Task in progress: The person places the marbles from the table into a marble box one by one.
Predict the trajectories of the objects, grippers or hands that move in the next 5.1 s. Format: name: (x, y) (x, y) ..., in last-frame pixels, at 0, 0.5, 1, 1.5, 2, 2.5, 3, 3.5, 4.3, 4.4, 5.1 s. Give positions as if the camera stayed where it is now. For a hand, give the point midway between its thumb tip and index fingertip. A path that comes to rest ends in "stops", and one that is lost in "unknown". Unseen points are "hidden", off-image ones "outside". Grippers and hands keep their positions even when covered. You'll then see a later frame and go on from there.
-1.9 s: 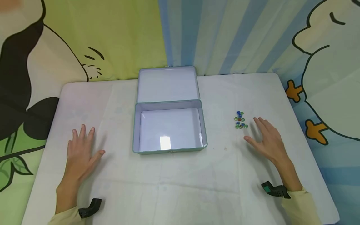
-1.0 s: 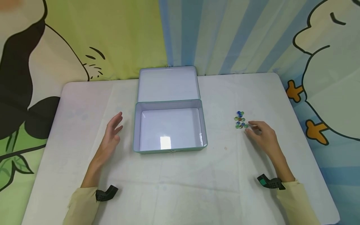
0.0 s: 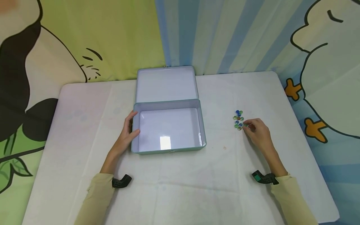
green glass marble: (245, 125) (250, 123) (233, 125) (217, 133) (191, 128) (154, 116) (142, 119) (142, 119) (148, 149) stops
right hand: (244, 126) (250, 122) (234, 129) (218, 134) (191, 129) (152, 119) (141, 124) (140, 123) (192, 133) (211, 137) (241, 143)

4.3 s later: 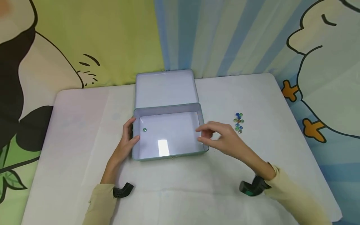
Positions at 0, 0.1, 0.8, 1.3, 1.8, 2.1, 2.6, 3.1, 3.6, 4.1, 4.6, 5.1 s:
green glass marble: (242, 121) (242, 121) (242, 121) (242, 121) (243, 121) (245, 120) (249, 121) (239, 121) (216, 119) (167, 119) (144, 126) (143, 129)
right hand: (196, 137) (214, 141) (243, 146) (246, 124) (242, 121) (244, 121) (248, 121) (238, 122) (212, 119) (163, 121) (141, 129) (140, 131)

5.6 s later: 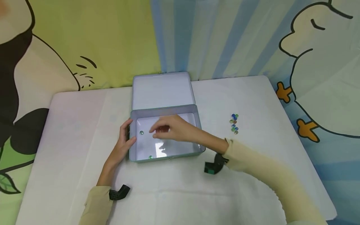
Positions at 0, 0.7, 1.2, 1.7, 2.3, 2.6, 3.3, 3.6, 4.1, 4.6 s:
red glass marble: (235, 122) (235, 122) (235, 122) (235, 122) (235, 122) (235, 121) (235, 121) (235, 121) (235, 121) (210, 123)
right hand: (151, 136) (205, 154) (222, 144) (224, 143) (236, 126) (235, 122) (233, 122) (233, 122) (232, 123) (206, 125)

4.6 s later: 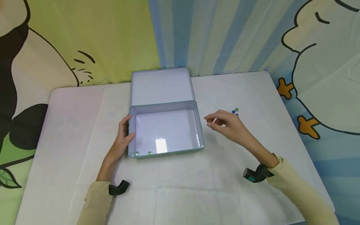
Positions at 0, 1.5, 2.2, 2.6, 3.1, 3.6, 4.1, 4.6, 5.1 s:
red glass marble: (209, 121) (143, 123) (143, 124) (145, 157) stops
amber glass marble: (237, 131) (237, 131) (237, 131) (237, 131) (237, 131) (237, 131) (242, 141) (243, 141) (234, 141)
right hand: (206, 122) (141, 126) (142, 127) (149, 126) (214, 156) (240, 148) (237, 139) (238, 140) (229, 140)

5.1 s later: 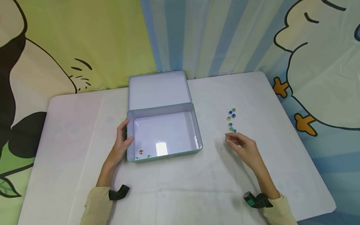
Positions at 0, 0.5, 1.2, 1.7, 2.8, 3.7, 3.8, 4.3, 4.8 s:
amber glass marble: (227, 138) (215, 138) (179, 128) (146, 123) (137, 126) (140, 132) stops
right hand: (226, 139) (214, 140) (178, 132) (145, 126) (137, 130) (172, 136) (188, 141) (226, 155) (231, 140)

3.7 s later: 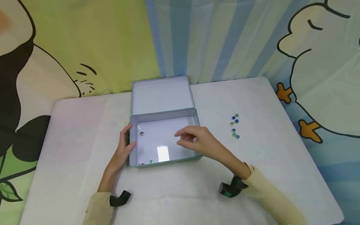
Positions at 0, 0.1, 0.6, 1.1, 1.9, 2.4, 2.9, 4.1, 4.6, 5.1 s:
dark blue glass marble: (237, 121) (237, 121) (237, 121) (237, 121) (239, 121) (242, 121) (220, 121) (159, 125) (158, 127) (159, 128)
right hand: (176, 141) (192, 147) (229, 161) (234, 145) (236, 122) (238, 120) (215, 121) (156, 126) (154, 129) (156, 131)

